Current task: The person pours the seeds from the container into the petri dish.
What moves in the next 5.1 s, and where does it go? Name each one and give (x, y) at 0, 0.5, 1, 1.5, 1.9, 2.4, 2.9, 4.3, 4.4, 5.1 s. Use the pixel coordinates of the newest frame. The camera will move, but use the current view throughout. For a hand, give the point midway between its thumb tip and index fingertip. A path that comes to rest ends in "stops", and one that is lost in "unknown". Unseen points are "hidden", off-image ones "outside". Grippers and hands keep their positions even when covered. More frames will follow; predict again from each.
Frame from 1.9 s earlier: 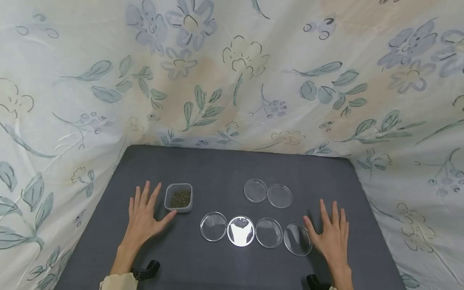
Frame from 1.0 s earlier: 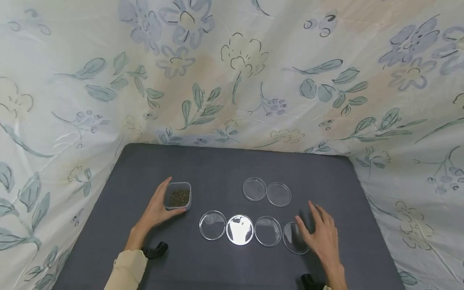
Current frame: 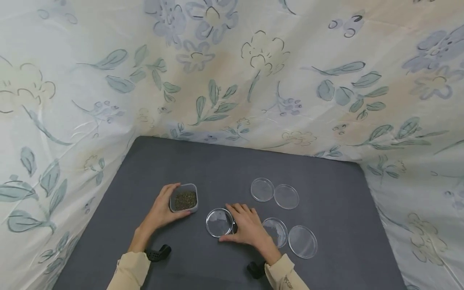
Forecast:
square plastic seed container: (183, 198) (183, 201) (185, 206) (196, 213) (201, 213) (206, 211) (207, 208) (210, 207) stops
left hand: (185, 199) (183, 201) (185, 207) (197, 213) (203, 213) (209, 213) (211, 211) (215, 214) stops

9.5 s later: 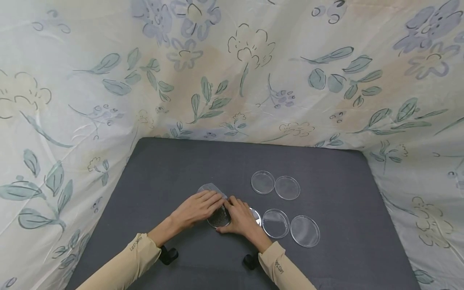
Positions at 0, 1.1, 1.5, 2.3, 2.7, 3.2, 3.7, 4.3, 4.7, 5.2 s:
square plastic seed container: (211, 199) (195, 201) (186, 202) stops
clear petri dish lid: (247, 219) (247, 219) (247, 219) (247, 219) (247, 219) (247, 219) (241, 207) (216, 210) (216, 211) (220, 214)
left hand: (215, 207) (194, 202) (186, 203) stops
right hand: (220, 217) (220, 216) (221, 216) (225, 214) (236, 221) (240, 224) (230, 210) (214, 212) (215, 214) (219, 218)

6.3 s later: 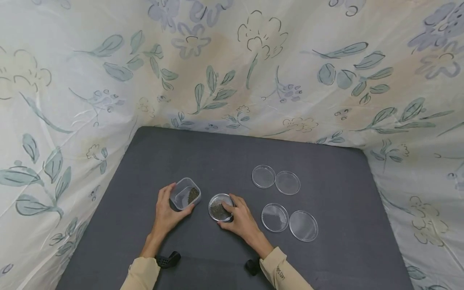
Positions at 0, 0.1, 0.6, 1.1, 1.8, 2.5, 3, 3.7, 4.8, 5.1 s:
square plastic seed container: (185, 194) (185, 194) (185, 194) (185, 194) (185, 194) (185, 194) (185, 193) (211, 184) (256, 199) (257, 198)
clear petri dish: (275, 217) (275, 217) (275, 217) (275, 217) (275, 217) (275, 217) (273, 217) (263, 213) stops
left hand: (185, 195) (185, 196) (184, 196) (184, 196) (185, 196) (184, 195) (184, 196) (211, 186) (261, 203) (263, 202)
right hand: (221, 213) (221, 214) (221, 214) (221, 214) (228, 210) (274, 217) (274, 218) (264, 215) stops

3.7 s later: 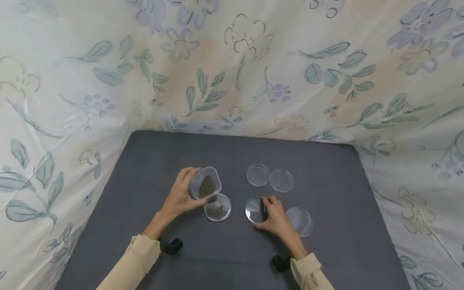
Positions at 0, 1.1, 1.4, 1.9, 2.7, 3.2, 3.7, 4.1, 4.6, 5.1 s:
square plastic seed container: (205, 184) (250, 197) (250, 196) (252, 196) (254, 196) stops
left hand: (205, 185) (255, 200) (257, 199) (257, 200) (257, 204) (259, 204) stops

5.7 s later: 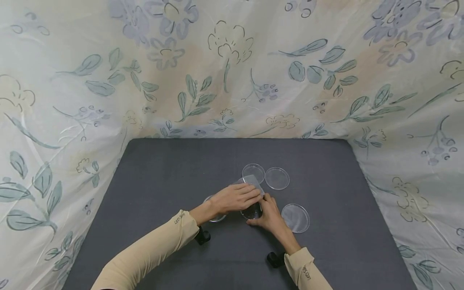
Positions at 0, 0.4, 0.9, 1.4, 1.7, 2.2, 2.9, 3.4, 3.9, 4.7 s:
square plastic seed container: (250, 191) (251, 192) (251, 192) (251, 192) (249, 190) (228, 185) (178, 200) stops
left hand: (255, 199) (256, 200) (256, 200) (255, 200) (254, 197) (228, 187) (178, 200) unknown
right hand: (252, 211) (253, 211) (253, 211) (253, 211) (253, 210) (253, 209) (253, 208) (254, 208) (280, 210) (284, 211)

